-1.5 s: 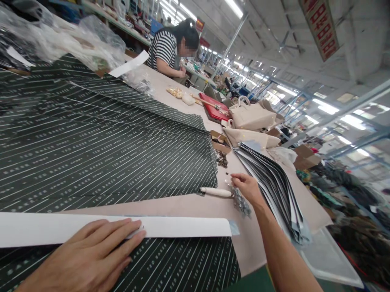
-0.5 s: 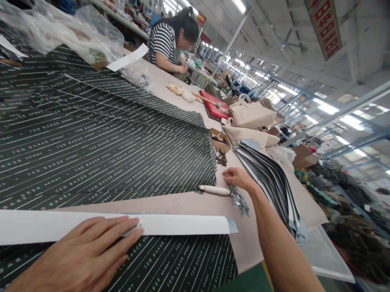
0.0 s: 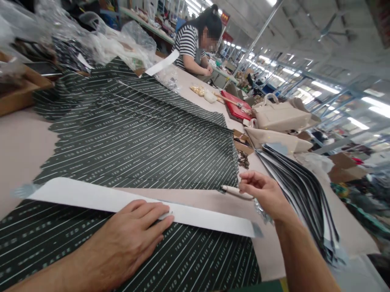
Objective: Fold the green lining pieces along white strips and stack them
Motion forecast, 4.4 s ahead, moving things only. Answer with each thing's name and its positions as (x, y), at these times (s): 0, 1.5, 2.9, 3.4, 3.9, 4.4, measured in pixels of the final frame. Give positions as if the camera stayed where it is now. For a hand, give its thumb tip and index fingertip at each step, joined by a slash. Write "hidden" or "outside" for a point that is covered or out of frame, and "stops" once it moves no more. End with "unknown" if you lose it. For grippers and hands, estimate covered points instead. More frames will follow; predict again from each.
white-handled hand tool: (236, 192) (236, 192) (207, 214) (197, 200) (158, 189) (195, 202)
green striped lining piece: (134, 251) (134, 251) (105, 258) (113, 263) (112, 261) (112, 259)
long white strip: (143, 207) (143, 206) (147, 208) (151, 208) (154, 207) (156, 206)
small metal washer: (239, 178) (172, 210) hidden hidden hidden hidden
left hand: (164, 231)/(177, 221) (161, 233)/(175, 219) (161, 232)/(174, 216) (161, 234)/(169, 223) unknown
right hand: (238, 186)/(238, 178) (221, 189)/(220, 180) (219, 186)/(216, 214) (174, 179)/(180, 209) (115, 184)/(141, 207) (183, 181)/(193, 210)

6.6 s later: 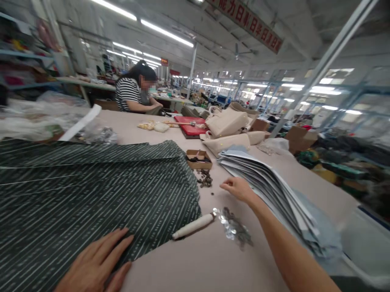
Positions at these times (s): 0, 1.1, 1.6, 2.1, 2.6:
green striped lining piece: hidden (82, 199) outside outside outside
small dark snap fastener: hidden (214, 198) (212, 248) outside outside
left hand: (127, 266)/(135, 242) (52, 212)/(58, 213) outside outside outside
right hand: (225, 183)/(227, 186) (214, 203)/(214, 200) (210, 255)/(212, 247) outside outside

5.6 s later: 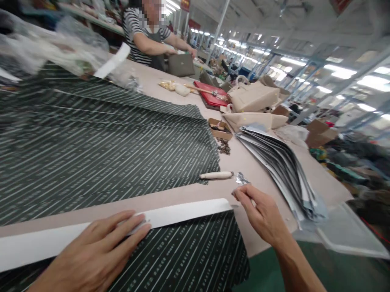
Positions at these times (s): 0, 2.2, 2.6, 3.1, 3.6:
white-handled hand tool: (217, 175) (206, 197) (177, 210) (166, 212) (130, 210)
green striped lining piece: (165, 260) (165, 260) outside outside outside
long white strip: (119, 227) (119, 224) (110, 231) (106, 234) (119, 230)
small metal washer: (233, 193) (155, 215) hidden hidden hidden
left hand: (124, 247)/(150, 232) (133, 242)/(150, 228) (134, 247)/(147, 228) (133, 245)/(146, 230) (134, 251)/(144, 233)
right hand: (238, 193)/(236, 202) (226, 168)/(219, 190) (194, 174)/(193, 201) (165, 192)/(169, 220) (105, 193)/(126, 221)

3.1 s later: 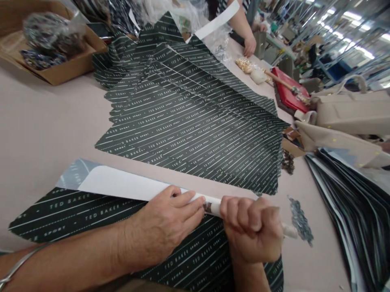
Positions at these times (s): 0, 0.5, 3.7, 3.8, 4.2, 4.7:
white-handled hand tool: (244, 216) (227, 205) (296, 189) stops
green striped lining piece: (158, 247) (161, 239) hidden hidden hidden hidden
long white strip: (174, 196) (182, 198) hidden hidden hidden hidden
right hand: (267, 204)/(255, 232) (214, 176)/(219, 210) (297, 170)/(291, 165) (289, 169)/(282, 165) (283, 170)/(281, 174) (292, 171)/(289, 173)

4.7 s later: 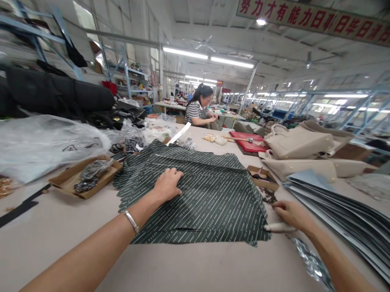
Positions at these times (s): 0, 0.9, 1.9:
green striped lining piece: (195, 195) (170, 233) outside
small dark snap fastener: (273, 206) (300, 286) (209, 290)
left hand: (183, 185)/(181, 176) (183, 207)/(177, 208) outside
right hand: (274, 207)/(274, 210) (300, 289)/(297, 285) (210, 291)/(207, 291)

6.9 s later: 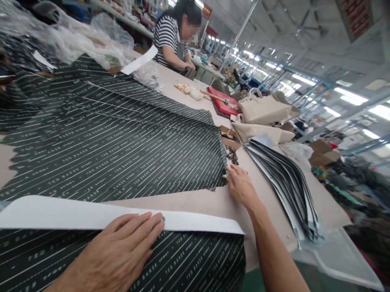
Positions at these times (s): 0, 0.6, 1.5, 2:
white-handled hand tool: hidden (202, 213) (169, 214) (140, 218)
green striped lining piece: (143, 264) (143, 264) outside (149, 267)
long white strip: (128, 217) (135, 220) (130, 221) (142, 223)
left hand: (150, 242)/(166, 225) (150, 249)/(164, 230) (148, 250)/(162, 228) (150, 250)/(158, 235)
right hand: (226, 175)/(223, 170) (235, 189)/(230, 200) (200, 195)/(195, 226) (142, 183)/(150, 215)

